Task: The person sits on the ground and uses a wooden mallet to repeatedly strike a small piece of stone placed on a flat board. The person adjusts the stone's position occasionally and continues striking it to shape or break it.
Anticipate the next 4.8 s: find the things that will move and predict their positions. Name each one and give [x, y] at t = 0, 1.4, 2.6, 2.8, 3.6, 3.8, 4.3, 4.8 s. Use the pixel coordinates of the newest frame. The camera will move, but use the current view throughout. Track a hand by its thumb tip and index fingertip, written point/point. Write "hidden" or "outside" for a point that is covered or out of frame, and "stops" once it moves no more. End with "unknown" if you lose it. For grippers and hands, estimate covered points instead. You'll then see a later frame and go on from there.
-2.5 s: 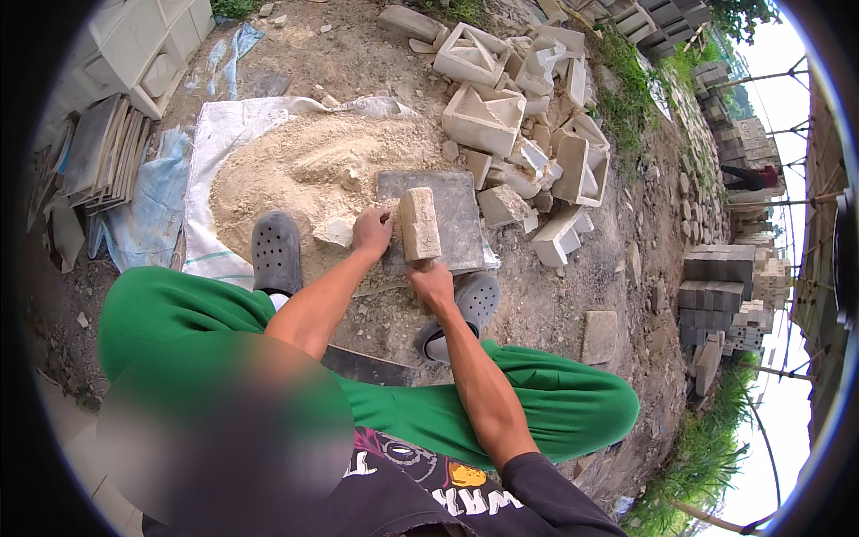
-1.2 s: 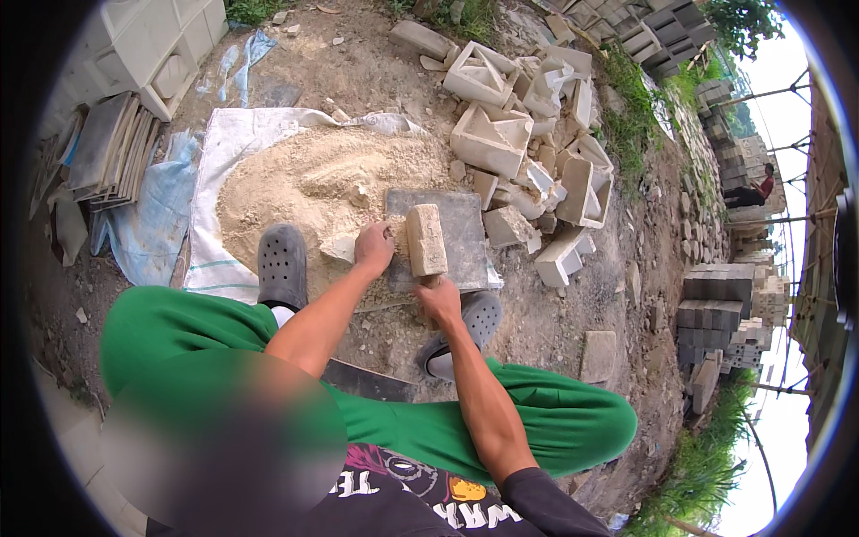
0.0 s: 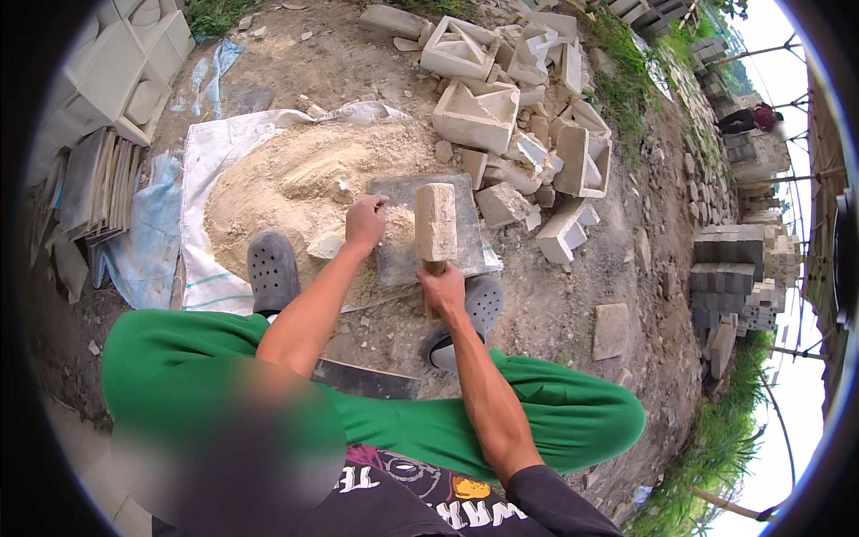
wooden mallet: [435, 228] [439, 230] [419, 233] [416, 229] [406, 238] [406, 238] [405, 239] [436, 230]
left hand: [383, 206]/[385, 201] [399, 228]/[396, 224] [367, 217]/[372, 209] [367, 215]/[371, 207] [350, 213]/[359, 205] [353, 217]/[361, 212] [357, 231]/[353, 222] [386, 222]/[382, 219]
right hand: [418, 271]/[427, 269] [423, 271]/[428, 278] [413, 275]/[423, 274] [410, 274]/[421, 269] [402, 283]/[411, 280] [402, 284]/[411, 280] [400, 284]/[411, 278] [418, 272]/[427, 271]

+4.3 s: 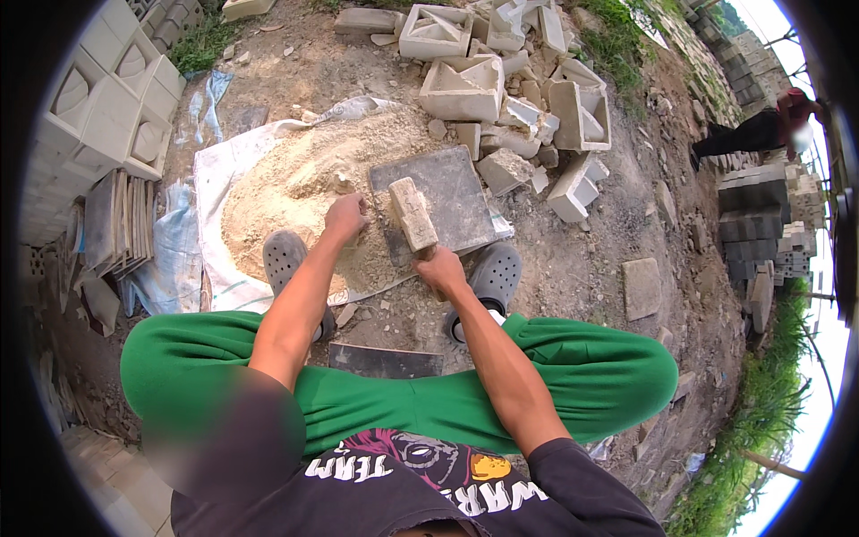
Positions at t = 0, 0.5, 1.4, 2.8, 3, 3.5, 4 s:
wooden mallet: [413, 219] [442, 205] [432, 207] [453, 203] [446, 194] [432, 204] [437, 208]
left hand: [367, 220]/[363, 212] [392, 205]/[389, 204] [367, 199]/[368, 194] [401, 200]/[400, 197] [379, 190]/[379, 187] [368, 207]/[373, 199] [367, 204]/[367, 203]
right hand: [414, 263]/[426, 257] [429, 248]/[440, 247] [424, 251]/[437, 248] [443, 245]/[450, 250] [435, 241]/[444, 241] [427, 248]/[439, 245] [432, 251]/[442, 249]

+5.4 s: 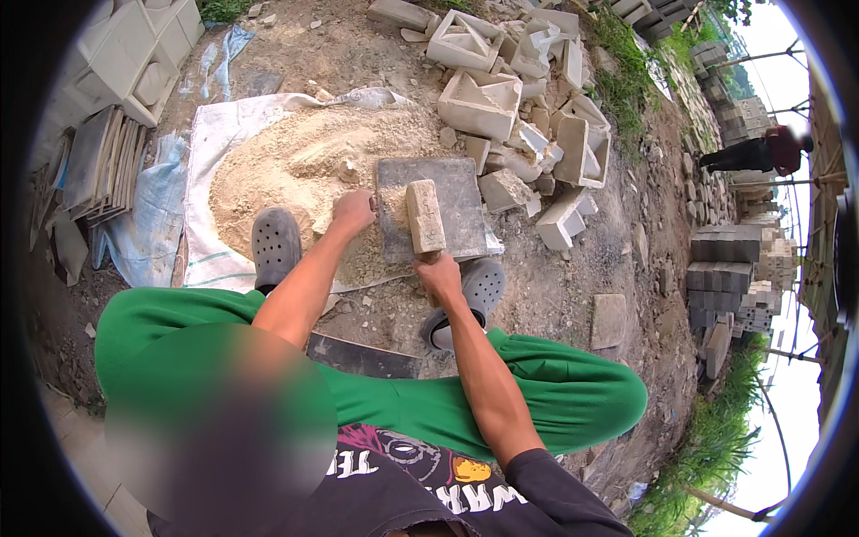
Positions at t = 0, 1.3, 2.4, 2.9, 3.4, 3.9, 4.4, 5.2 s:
wooden mallet: [425, 220] [426, 218] [432, 203] [437, 208] [438, 209] [428, 205] [427, 206] [440, 198]
small pale stone piece: [348, 168] [350, 182] [401, 201] [403, 208] stops
left hand: [372, 215]/[371, 209] [352, 192]/[349, 173] [403, 209]/[400, 199] [404, 211]/[401, 203] stops
right hand: [417, 260]/[427, 262] [411, 260]/[418, 260] [421, 245]/[428, 243] stops

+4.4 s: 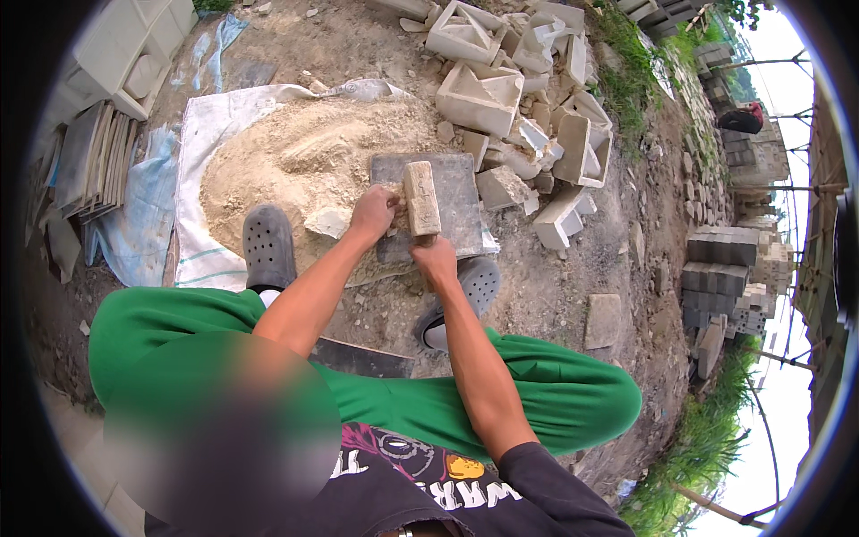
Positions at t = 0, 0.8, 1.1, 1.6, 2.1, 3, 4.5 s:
wooden mallet: [421, 203] [434, 195] [438, 193] [437, 193] [430, 193] stops

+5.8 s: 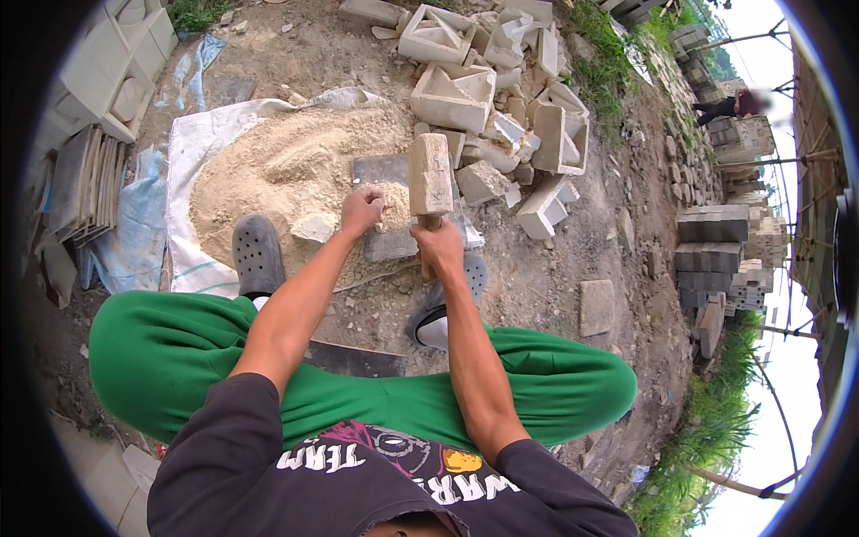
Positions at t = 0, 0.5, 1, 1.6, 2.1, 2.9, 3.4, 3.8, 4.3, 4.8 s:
wooden mallet: [429, 181] [407, 197] [413, 199] [426, 203] [434, 198] [415, 195] [414, 206] [443, 200] [404, 200] [425, 188]
left hand: [384, 200]/[385, 198] [355, 187]/[355, 175] [361, 188]/[363, 183] [387, 225]/[388, 218] [392, 205]/[391, 202] [344, 207]/[348, 197] [347, 211]/[352, 208] [375, 202]/[375, 196] [371, 209]/[374, 199] [385, 207]/[389, 204]
right hand: [417, 230]/[423, 234] [399, 242]/[409, 244] [404, 245]/[415, 245] [411, 244]/[415, 252] [420, 242]/[422, 247] [401, 240]/[410, 239] [403, 250]/[410, 252] [422, 242]/[426, 250] [397, 243]/[404, 245] [409, 233]/[418, 235]

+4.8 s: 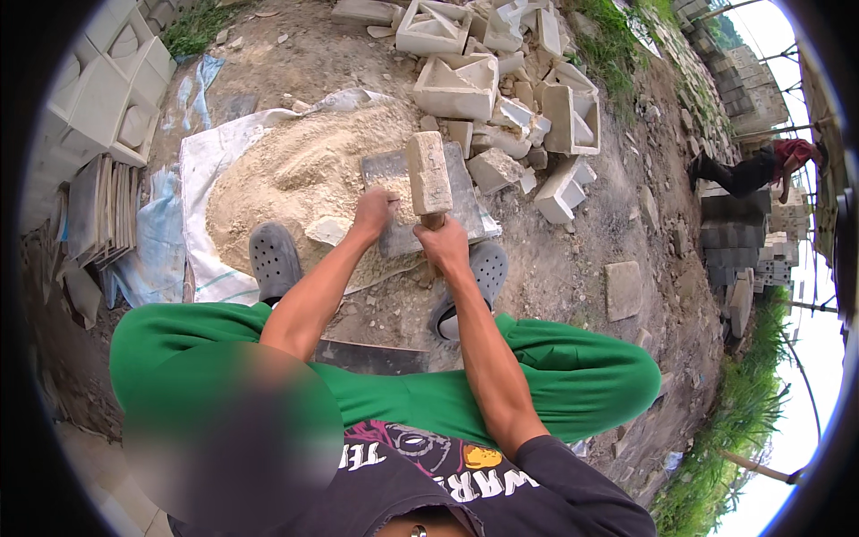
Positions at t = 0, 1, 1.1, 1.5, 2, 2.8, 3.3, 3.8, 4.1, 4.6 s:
wooden mallet: [428, 180] [408, 196] [423, 195] [462, 179] [470, 182] [380, 200] [396, 203] [483, 176] [497, 205] [446, 206]
flat gray square board: [421, 197] [421, 197] [421, 197] [420, 201] [422, 186] [349, 159] [344, 151] [376, 143] [417, 186] [411, 194]
left hand: [393, 204]/[397, 200] [357, 212]/[348, 223] [385, 229]/[372, 247] [381, 227]/[392, 243] [390, 199]/[392, 214] [304, 173]/[315, 179] [296, 171]/[304, 174] [342, 167]/[349, 176] [389, 216]/[391, 225] [341, 238]/[322, 207]
right hand: [417, 227]/[427, 228] [407, 245]/[419, 244] [414, 239]/[425, 238] [442, 222]/[446, 224] [444, 222]/[449, 226] [371, 248]/[380, 237] [372, 249]/[382, 235] [449, 214]/[454, 215] [461, 231]/[461, 236] [425, 241]/[433, 244]

